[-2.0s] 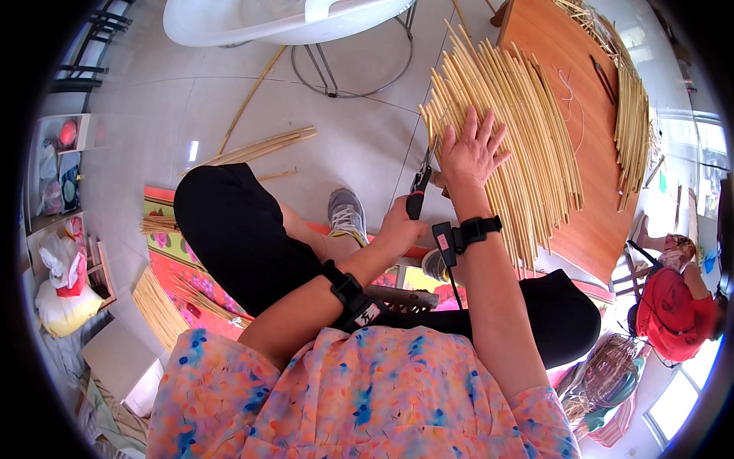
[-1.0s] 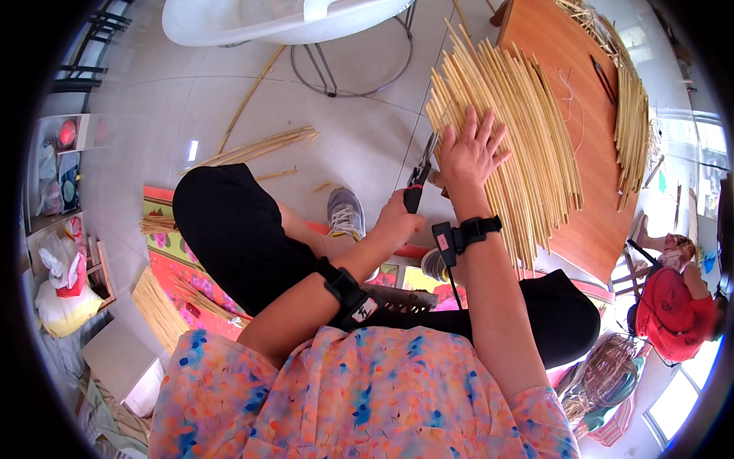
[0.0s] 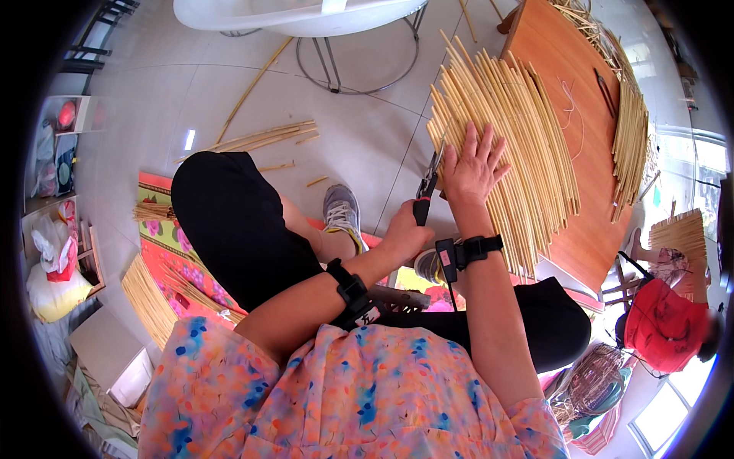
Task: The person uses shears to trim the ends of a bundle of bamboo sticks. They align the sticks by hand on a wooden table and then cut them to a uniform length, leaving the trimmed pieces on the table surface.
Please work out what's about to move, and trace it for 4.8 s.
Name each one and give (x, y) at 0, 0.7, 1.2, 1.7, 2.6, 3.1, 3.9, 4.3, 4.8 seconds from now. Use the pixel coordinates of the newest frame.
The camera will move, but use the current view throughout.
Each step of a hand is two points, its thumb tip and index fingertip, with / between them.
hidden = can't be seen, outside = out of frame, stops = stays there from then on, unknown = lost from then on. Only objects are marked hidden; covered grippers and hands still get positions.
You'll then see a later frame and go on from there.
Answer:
left hand: (429, 231)/(419, 209) (428, 229)/(419, 210) (425, 233)/(409, 204) (422, 247)/(412, 222) (428, 223)/(423, 203) (427, 221)/(419, 206) (426, 220)/(420, 207) (426, 221)/(417, 200) (423, 233)/(425, 218)

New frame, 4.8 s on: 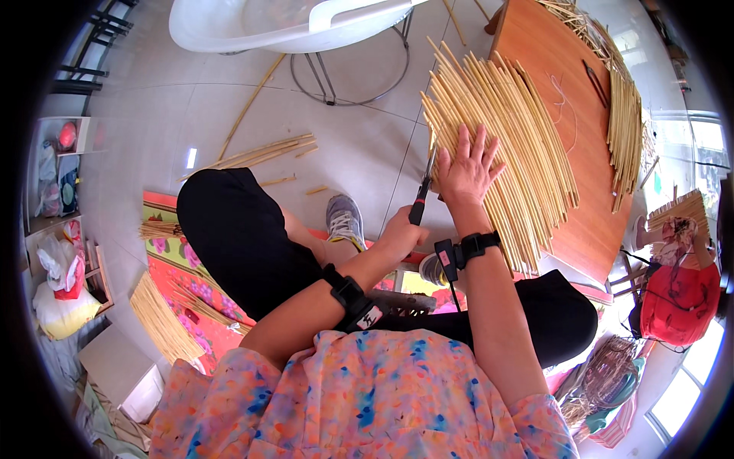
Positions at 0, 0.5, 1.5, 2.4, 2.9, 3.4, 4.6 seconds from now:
black and red pruning shears: (422, 190) (396, 226) (416, 216) (396, 192) (418, 190) (422, 182) (422, 181)
left hand: (423, 236)/(424, 221) (365, 290)/(413, 248) (337, 256)/(422, 244) (398, 245)/(392, 221) (422, 238)/(407, 218) (424, 229)/(412, 214) (422, 226)/(410, 211)
right hand: (444, 151)/(466, 127) (443, 147)/(466, 125) (440, 211)/(414, 179) (464, 150)/(478, 132) (444, 152)/(472, 129) unknown

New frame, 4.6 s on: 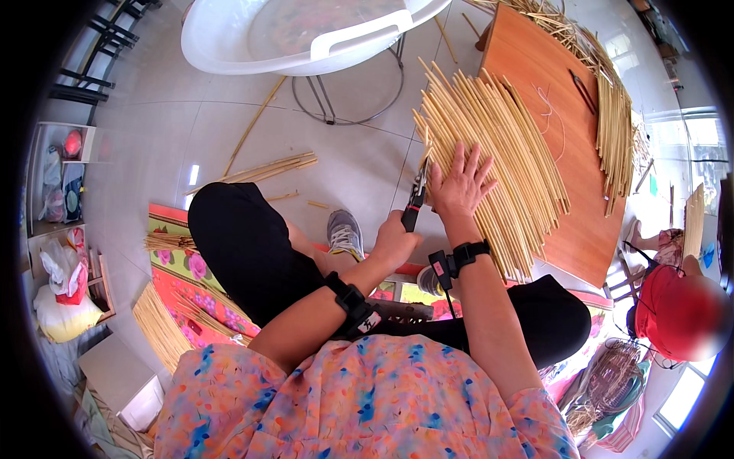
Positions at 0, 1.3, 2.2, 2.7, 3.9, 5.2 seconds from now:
black and red pruning shears: (416, 195) (416, 195) (412, 190) (410, 213) (360, 216) (413, 209)
flat bundle of bamboo sticks: (490, 164) (490, 164) (490, 164) (488, 169) (500, 179) (488, 168)
left hand: (418, 237)/(406, 223) (417, 235)/(405, 223) (411, 232)/(399, 218) (418, 255)/(410, 245) (371, 257)/(385, 226) (420, 252)/(410, 237)

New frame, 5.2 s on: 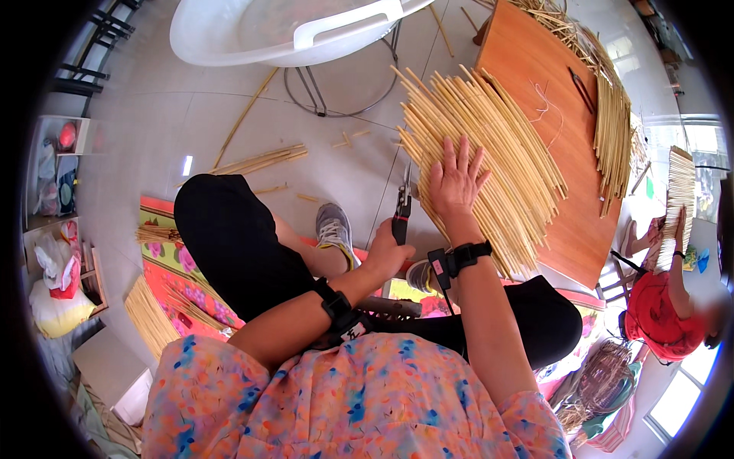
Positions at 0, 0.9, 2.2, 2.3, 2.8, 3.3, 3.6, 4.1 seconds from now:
left hand: (409, 249)/(400, 232) (413, 242)/(403, 213) (411, 255)/(401, 230) (411, 256)/(400, 230) (410, 255)/(402, 228) (409, 253)/(399, 223) (408, 259)/(392, 220) (409, 250)/(392, 206)

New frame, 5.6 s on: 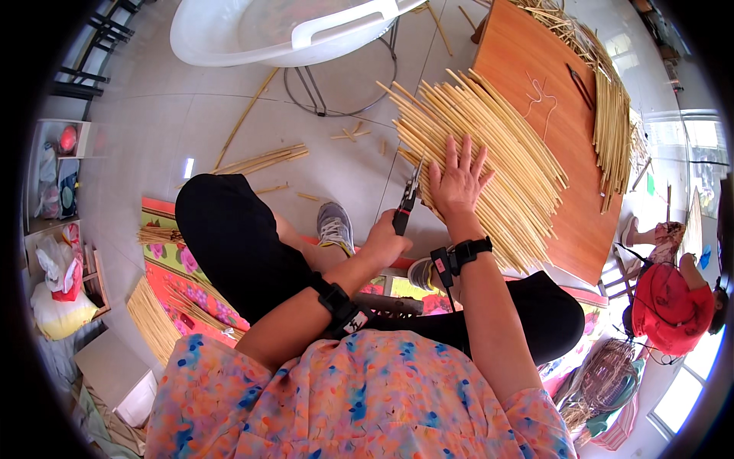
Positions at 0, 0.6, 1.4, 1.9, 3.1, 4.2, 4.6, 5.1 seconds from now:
left hand: (406, 243)/(400, 215) (403, 241)/(394, 228) (414, 247)/(406, 224) (415, 242)/(411, 219) (405, 247)/(402, 234) (404, 232)/(397, 212) (401, 240)/(396, 232) (401, 245)/(396, 223)

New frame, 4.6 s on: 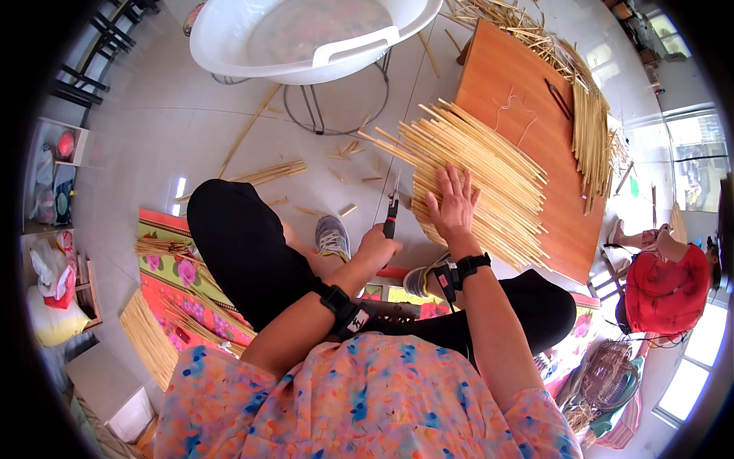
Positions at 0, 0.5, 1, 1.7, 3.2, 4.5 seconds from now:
left hand: (397, 247)/(392, 240) (397, 252)/(391, 232) (399, 241)/(393, 212) (402, 242)/(396, 215) (395, 248)/(388, 219) (399, 255)/(394, 238)
right hand: (428, 194)/(444, 168) (429, 178)/(445, 152) unknown

